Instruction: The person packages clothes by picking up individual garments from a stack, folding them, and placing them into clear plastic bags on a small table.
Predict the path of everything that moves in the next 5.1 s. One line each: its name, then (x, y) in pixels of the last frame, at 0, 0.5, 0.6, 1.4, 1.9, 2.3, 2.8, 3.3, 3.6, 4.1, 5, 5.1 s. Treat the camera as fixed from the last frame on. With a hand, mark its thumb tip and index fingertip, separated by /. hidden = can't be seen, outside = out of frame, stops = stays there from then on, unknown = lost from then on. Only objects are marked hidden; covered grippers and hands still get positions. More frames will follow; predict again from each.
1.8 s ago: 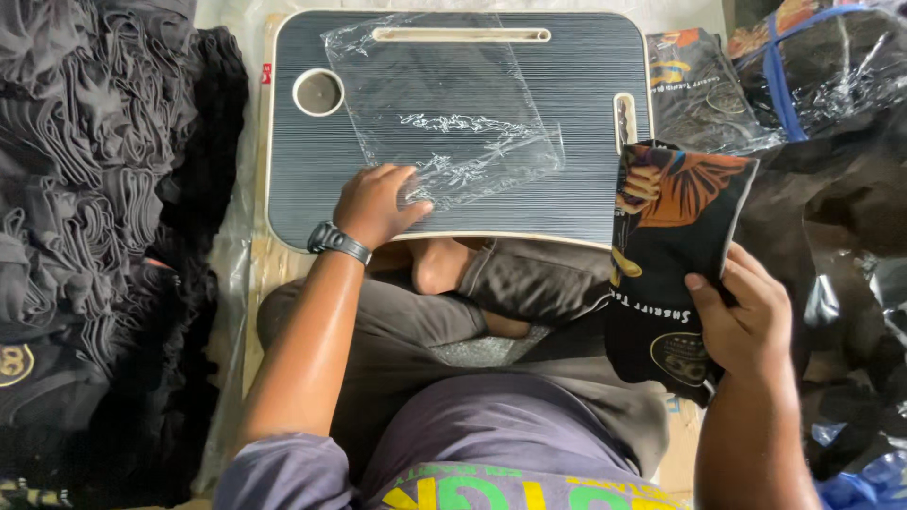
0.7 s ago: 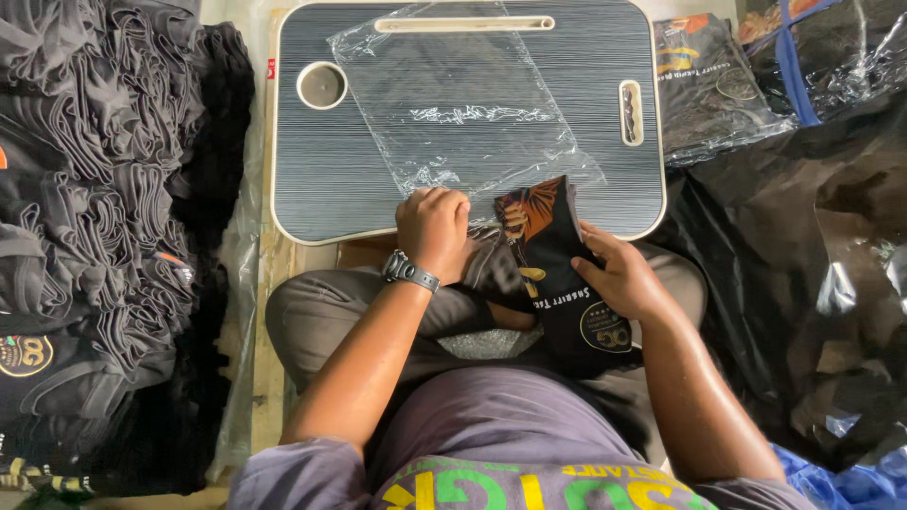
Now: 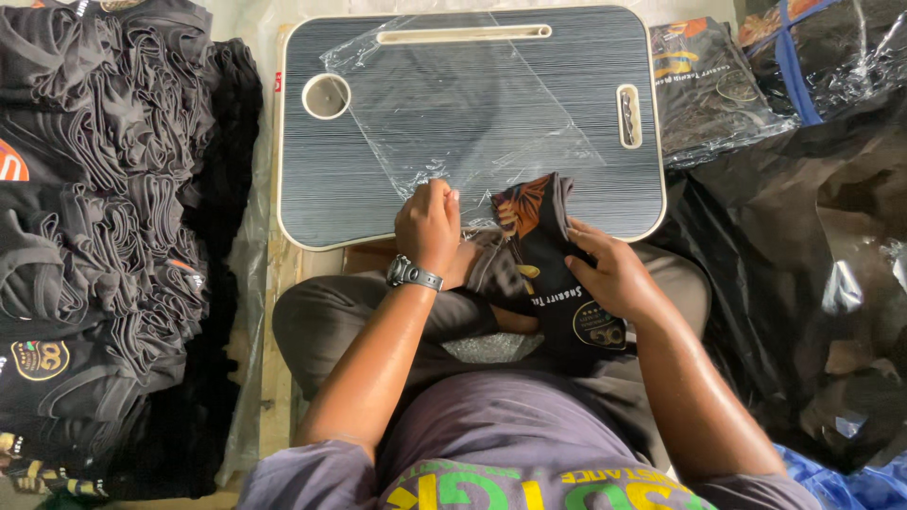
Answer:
black printed T-shirt: (560, 269) (502, 245) (495, 251) (633, 132) (547, 77) (454, 142) (409, 175) (431, 167) (444, 159) (484, 151) stops
clear plastic bag: (461, 116) (460, 116) (447, 115) (671, 116) (547, 91) (461, 129) (428, 132) (440, 136) (441, 130) (469, 104) (471, 116) (472, 117)
left hand: (454, 201)/(448, 206) (469, 206)/(459, 209) (493, 212)/(481, 215) (629, 418)/(667, 307) (425, 244)/(437, 167) (388, 186)/(408, 183) (380, 166)/(398, 165) (360, 160)/(374, 168) (370, 155)/(390, 162) (392, 69)/(355, 61) (444, 252)/(439, 250) (444, 256)/(436, 244)
right hand: (563, 267)/(557, 236) (518, 261)/(504, 235) (511, 270)/(491, 245) (657, 184)/(666, 123) (524, 46)/(518, 12) (444, 182)/(463, 173) (430, 216)/(418, 200) (485, 172)/(477, 160) (509, 182)/(490, 131) (500, 191)/(510, 178) (491, 292)/(455, 221) (501, 281)/(458, 222)

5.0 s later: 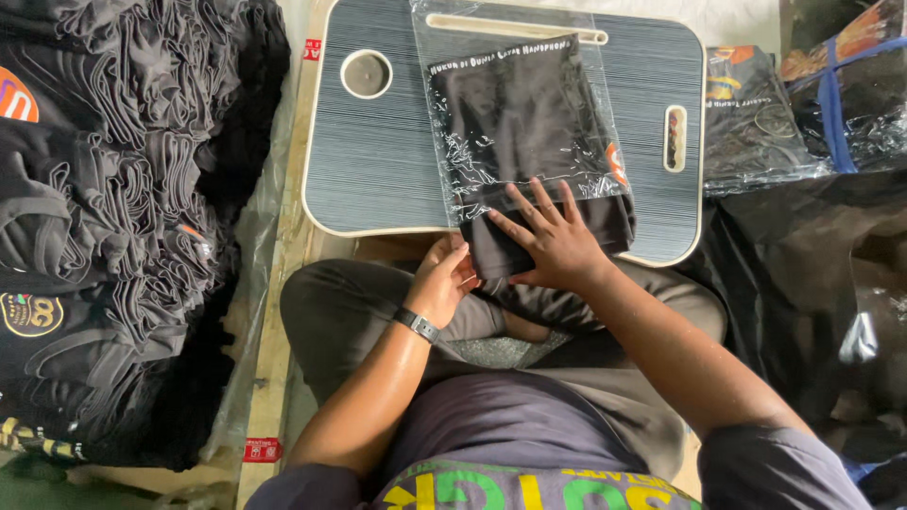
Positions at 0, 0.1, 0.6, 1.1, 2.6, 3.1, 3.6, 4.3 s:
black printed T-shirt: (531, 156) (531, 152) (528, 142) (526, 143) (513, 112) (515, 119) (516, 110) (517, 108)
left hand: (472, 250)/(466, 246) (473, 254)/(464, 240) (481, 260)/(472, 242) (482, 240)/(493, 246) (444, 230)/(453, 235) (445, 234)/(460, 235) (426, 258)/(432, 216) (436, 215)/(432, 216)
right hand: (517, 296)/(491, 220) (525, 286)/(493, 221) (516, 240)/(512, 212) (509, 255)/(504, 216) (514, 247)/(516, 193) (480, 215)/(486, 162) (568, 272)/(569, 226) (597, 219)/(605, 202)

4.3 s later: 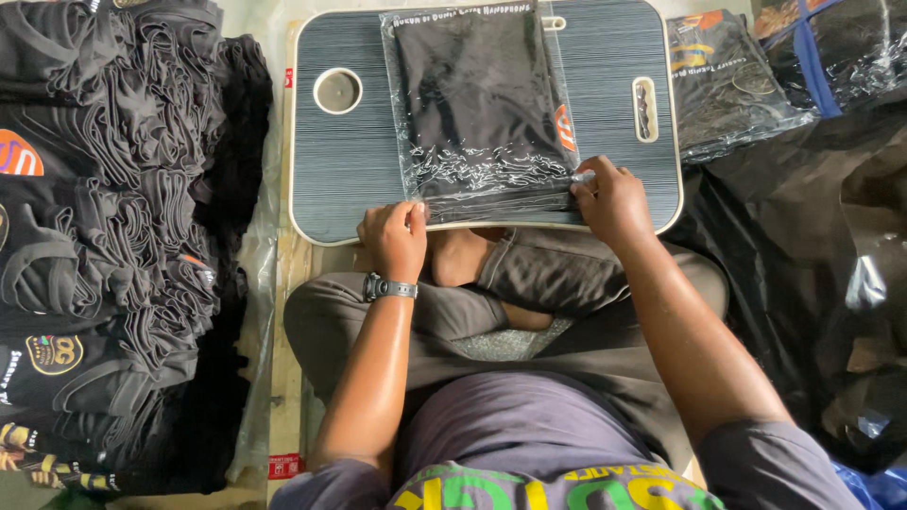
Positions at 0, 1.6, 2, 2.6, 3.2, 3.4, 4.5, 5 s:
black printed T-shirt: (482, 102) (499, 118) outside (730, 79) stops
clear plastic bag: (482, 111) (497, 120) (694, 3) (730, 79) stops
clear plastic bag: hidden hidden hidden hidden hidden (862, 256) (480, 162) (416, 130)
left hand: (420, 215)/(417, 217) (407, 238)/(395, 206) (423, 233)/(413, 215) (434, 227)/(411, 214) (438, 235)/(415, 218) (435, 238)/(413, 218) (413, 253)/(399, 219) (424, 199)/(427, 170)
right hand: (579, 199)/(584, 181) (571, 181)/(562, 153) (820, 48)/(825, 83) (775, 137)/(806, 128) (760, 290)/(828, 277) (860, 267)/(858, 267) (517, 201)/(490, 178) (507, 208)/(498, 193)

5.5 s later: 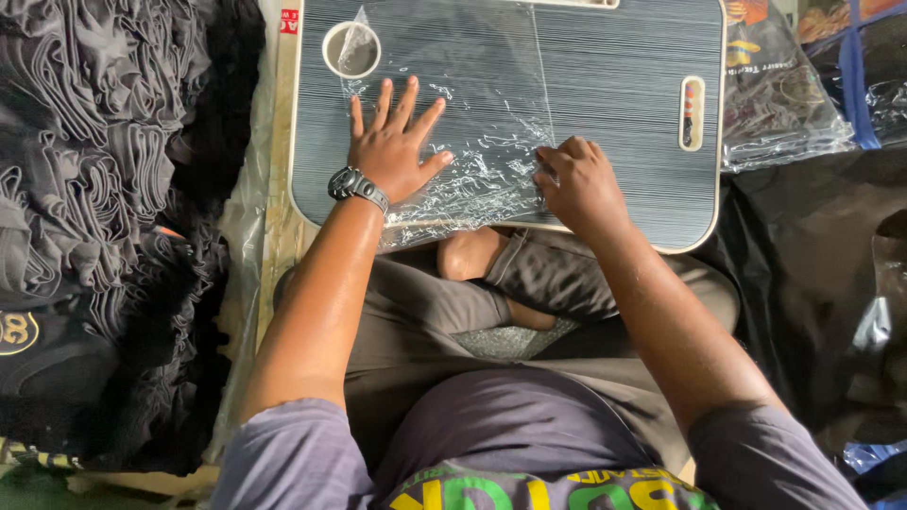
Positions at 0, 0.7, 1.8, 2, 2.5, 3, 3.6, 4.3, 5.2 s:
left hand: (451, 158)/(443, 105) (452, 159)/(445, 105) (455, 158)/(446, 104) (457, 150)/(443, 98) (459, 143)/(443, 92) (460, 143)/(442, 91) (460, 141)/(439, 86) (452, 132)/(428, 84) outside
right hand: (539, 181)/(544, 154) (560, 160)/(544, 148) (551, 214)/(541, 213) (578, 248)/(562, 246) (531, 242)/(536, 202) (465, 218)/(467, 226) (531, 269)/(537, 232) (594, 220)/(593, 203) (652, 163)/(658, 171)

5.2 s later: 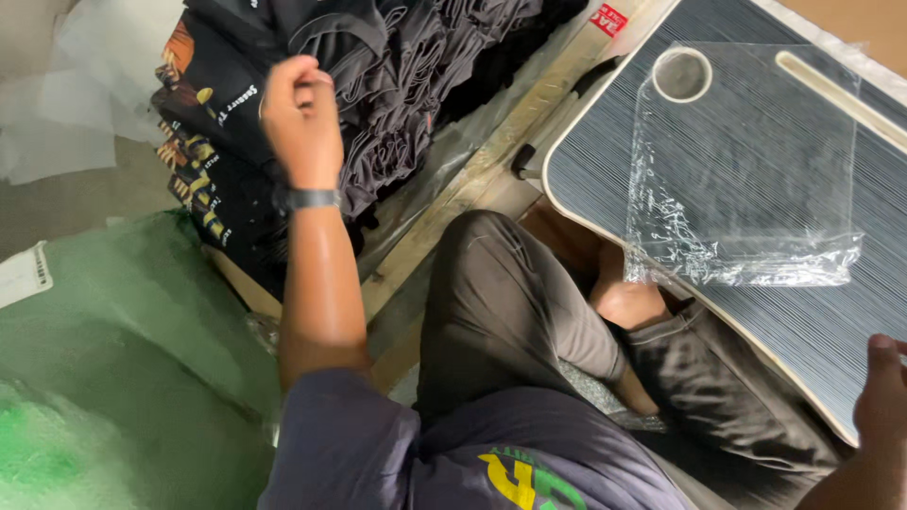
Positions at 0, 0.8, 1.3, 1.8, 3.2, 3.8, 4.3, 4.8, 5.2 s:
clear plastic bag: (744, 167) (744, 167) (744, 167) (744, 167) (744, 167) (744, 167) (744, 167) (748, 171) (732, 181)
black printed T-shirt: (291, 21) outside hidden hidden outside outside (862, 399) outside (834, 270)
left hand: (325, 87)/(320, 69) outside unknown
right hand: (885, 343)/(881, 353) (850, 350)/(874, 328) (758, 259)/(773, 227) (610, 179)/(642, 28) outside outside (844, 431)/(859, 454) outside (888, 238)/(895, 248)

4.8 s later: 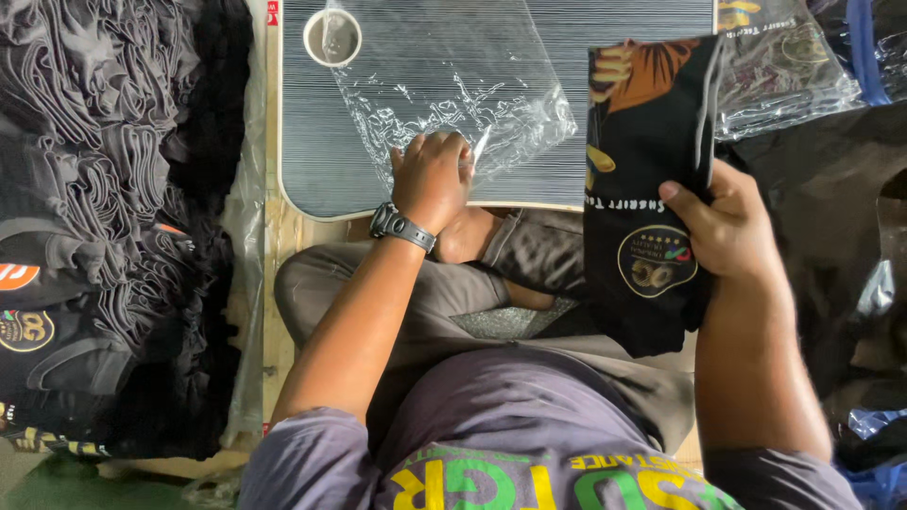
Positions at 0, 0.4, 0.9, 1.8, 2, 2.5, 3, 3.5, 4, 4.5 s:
clear plastic bag: (446, 78) (433, 101) (420, 97) (479, 105) (471, 95) (463, 97) (544, 111) (785, 162) (811, 169) (823, 216)
black printed T-shirt: (649, 191) (546, 120) (504, 95) (603, 252) (594, 256) (527, 228) (540, 185) (770, 152) (773, 162) (797, 195)
left hand: (464, 176)/(463, 169) (496, 241)/(506, 222) (459, 230)/(458, 240) (468, 203)/(460, 204) (467, 187)/(462, 191) (530, 201)/(518, 201) (480, 258)/(446, 123) (676, 423)/(706, 268) (724, 476)/(760, 338) (664, 456)/(682, 339)
right hand: (667, 189)/(662, 174) (564, 64)/(577, 66) (521, 79)/(521, 71) (608, 262)/(604, 263) (594, 278)/(590, 275) (546, 284)/(537, 272) (549, 258)/(552, 253) (715, 239)/(765, 166) (845, 204)/(881, 156) (872, 198)/outside

